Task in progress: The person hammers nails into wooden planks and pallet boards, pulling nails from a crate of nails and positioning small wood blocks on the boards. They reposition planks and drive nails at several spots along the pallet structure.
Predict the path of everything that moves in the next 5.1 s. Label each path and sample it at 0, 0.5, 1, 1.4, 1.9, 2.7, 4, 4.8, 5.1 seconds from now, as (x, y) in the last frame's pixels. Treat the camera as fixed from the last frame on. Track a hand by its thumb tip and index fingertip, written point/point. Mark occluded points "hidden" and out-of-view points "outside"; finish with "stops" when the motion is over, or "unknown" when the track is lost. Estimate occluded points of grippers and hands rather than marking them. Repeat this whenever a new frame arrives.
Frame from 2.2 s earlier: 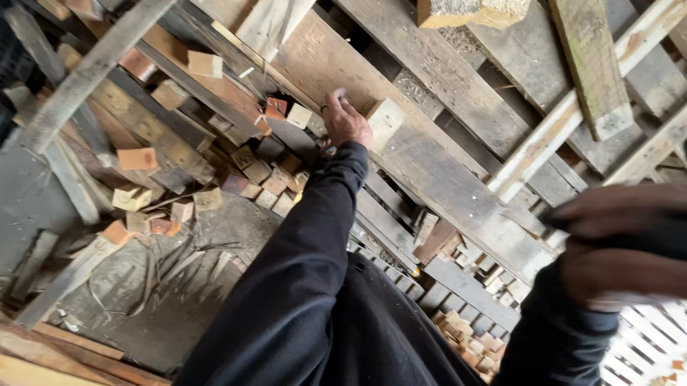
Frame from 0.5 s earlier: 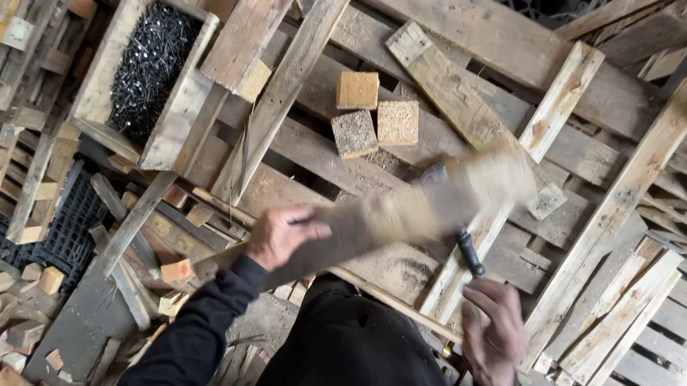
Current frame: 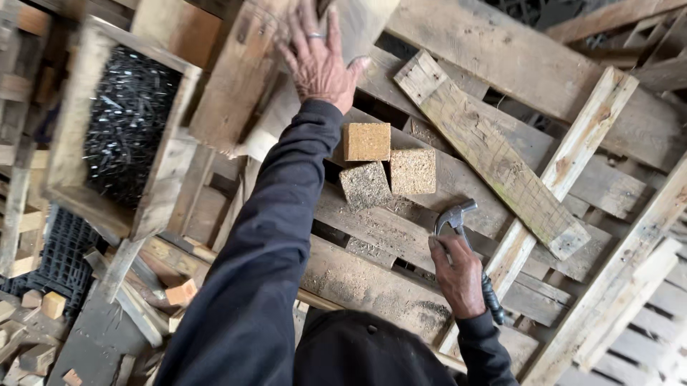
claw hammer with black grip: (472, 261) (457, 255) stops
grey plank with attached blocks: (333, 48) (283, 142) stops
yellowish chipboard block: (367, 142) (376, 147) (347, 230) (365, 295) (342, 289) (364, 294) (368, 323) (362, 327) (362, 327)
tan chipboard block: (413, 172) (404, 179) (431, 276) (443, 323) (436, 319) (436, 318) (433, 321) (441, 365) (428, 366)
left hand: (358, 61)/(322, 18) (383, 164)/(377, 103) (341, 238)/(315, 188) (357, 277)/(346, 253) (345, 274)/(305, 272) (360, 310)/(344, 282) (362, 310)/(367, 284) (416, 385)/(437, 333) (390, 363)/(417, 363)
right hand: (432, 244)/(434, 237) (413, 204)/(415, 151) (420, 301)/(458, 261) (433, 345)/(468, 305) (426, 340)/(449, 302) (427, 341)/(449, 303) (424, 341)/(447, 305) outside/(468, 338) outside/(460, 354)

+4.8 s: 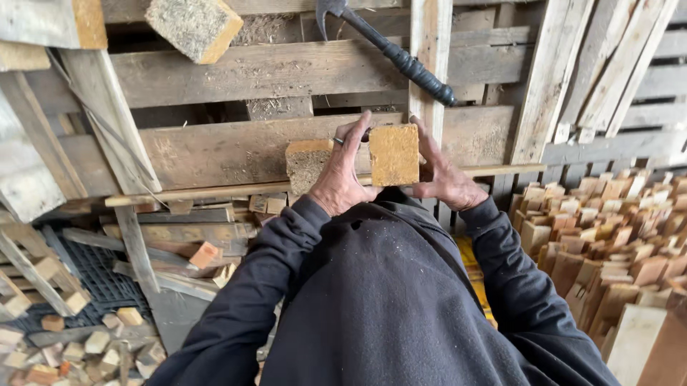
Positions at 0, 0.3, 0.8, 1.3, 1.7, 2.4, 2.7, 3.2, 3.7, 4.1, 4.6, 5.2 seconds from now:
tan chipboard block: (394, 154) (384, 165) (464, 161) (494, 156) (494, 156) (478, 172) (481, 172) (496, 152) stops
greyish chipboard block: (194, 26) (194, 26) (194, 26) (194, 26) (194, 26) (194, 26) (194, 26) (194, 26) (238, 50) (354, 126) (384, 162) (380, 172)
left hand: (382, 190)/(368, 120) (357, 188)/(364, 164) (393, 194)/(395, 162) (428, 186)/(430, 157) (449, 178)/(453, 146) (461, 193)/(476, 146) (466, 188)/(477, 142) (260, 62)/(185, 17) (239, 100)/(213, 27) (354, 163)/(338, 98) (382, 177)/(367, 124) (373, 155)/(347, 119)
right hand: (406, 195)/(420, 113) (386, 204)/(420, 136) (460, 195)/(475, 143) (485, 192)/(478, 146) (425, 215)/(437, 200) (434, 197)/(435, 200) (411, 212)/(407, 209) (379, 143)/(382, 147) (333, 136)/(336, 125) (374, 164)/(391, 145) (399, 242)/(400, 231) (390, 230)/(390, 219)

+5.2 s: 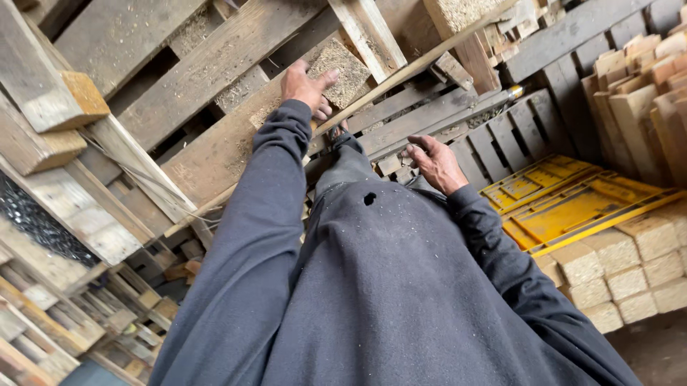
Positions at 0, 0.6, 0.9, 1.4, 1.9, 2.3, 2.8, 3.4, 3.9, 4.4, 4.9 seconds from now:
greyish chipboard block: (338, 73) (327, 57) (308, 44) (264, 37) (264, 37) hidden hidden hidden hidden hidden hidden
green-stained wooden plank: outside outside outside outside outside outside (342, 84) (350, 84) (338, 90) (341, 85) (334, 90)
left hand: (338, 73)/(305, 59) (352, 90)/(323, 49) (334, 79)/(309, 58) (340, 74)/(321, 59) (275, 34)/(249, 23) (384, 36)/outside (359, 117)/(336, 48) (356, 117)/(332, 52) (437, 76)/outside (447, 51)/outside (442, 58)/outside
right hand: (410, 148)/(410, 140) (364, 99)/(357, 87) outside outside outside (350, 92)/(348, 81) (490, 32)/(492, 20) (482, 17)/(477, 12) (485, 18)/(481, 12) (479, 24)/(474, 20) (499, 34)/(473, 37)

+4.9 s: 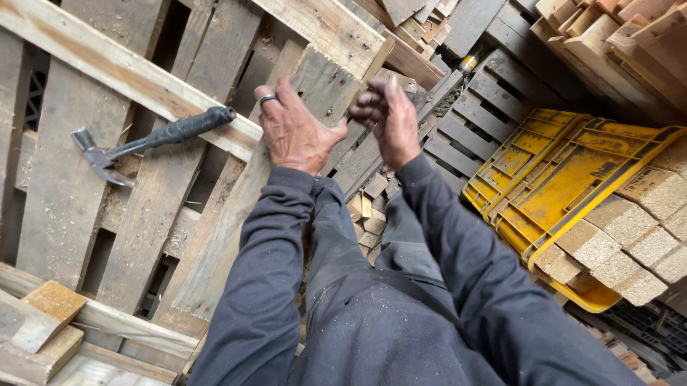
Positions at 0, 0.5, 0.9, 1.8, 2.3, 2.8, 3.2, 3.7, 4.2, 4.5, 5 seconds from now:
green-stained wooden plank: (263, 182) (257, 186) (256, 189) (277, 98) stops
left hand: (343, 123)/(282, 77) (338, 132)/(280, 87) (344, 128)/(284, 82) (226, 230)/(226, 214) outside outside outside outside outside outside outside
right hand: (387, 81)/(367, 83) (367, 92)/(330, 126) (368, 82)/(322, 102) (259, 221)/(251, 219) outside (114, 364)/(113, 367) (86, 381)/(91, 375) (118, 369)/(109, 373) (117, 357)/(117, 353) (79, 374)/(82, 372) outside

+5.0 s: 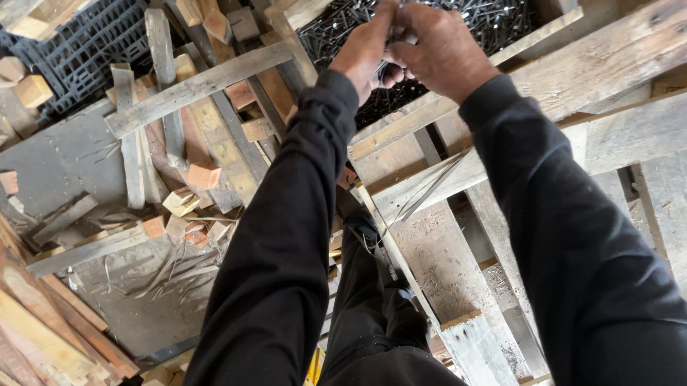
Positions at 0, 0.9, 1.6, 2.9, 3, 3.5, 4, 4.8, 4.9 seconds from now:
claw hammer with black grip: (570, 352) (570, 352) (570, 352) outside outside outside outside outside outside
handful of steel nails: (389, 59) (570, 269) outside outside outside outside outside outside outside
left hand: outside/(406, 38) (578, 242)/(602, 254) outside outside outside outside outside outside outside
right hand: (395, 41)/(396, 26) (548, 286)/(553, 279) outside outside outside outside outside outside outside

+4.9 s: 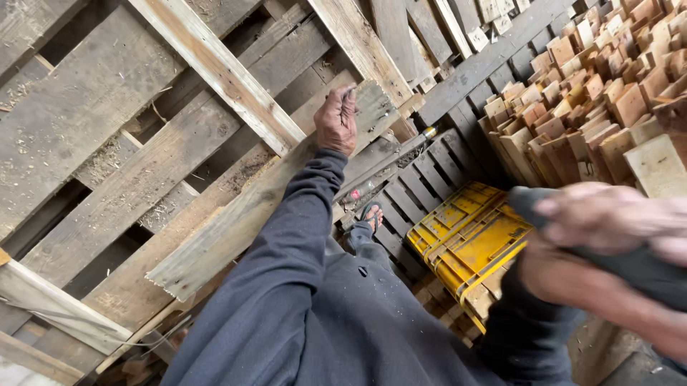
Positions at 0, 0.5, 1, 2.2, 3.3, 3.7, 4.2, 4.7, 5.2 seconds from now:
claw hammer with black grip: (617, 257) (627, 237) (610, 227) (395, 171) (394, 176) (390, 176) (406, 177) (494, 157) (567, 173)
handful of steel nails: (347, 96) (341, 92) (341, 100) (323, 101) (344, 125) (335, 116) (358, 106) (346, 98) (322, 88)
left hand: (351, 93)/(350, 87) (345, 90)/(344, 80) (351, 92)/(346, 93) (320, 95)/(331, 96) (340, 100)/(343, 110) (339, 95)/(340, 99) (367, 106)/(364, 99) (356, 94)/(354, 89) (328, 75)/(327, 84)
right hand: (583, 284)/(525, 217) (601, 256)/(561, 202) (555, 220)/(536, 209) (390, 200)/(392, 208) (388, 210)/(384, 223) (384, 208)/(382, 221) (396, 213)/(392, 217) (454, 213)/(439, 200) (523, 184)/(501, 188)

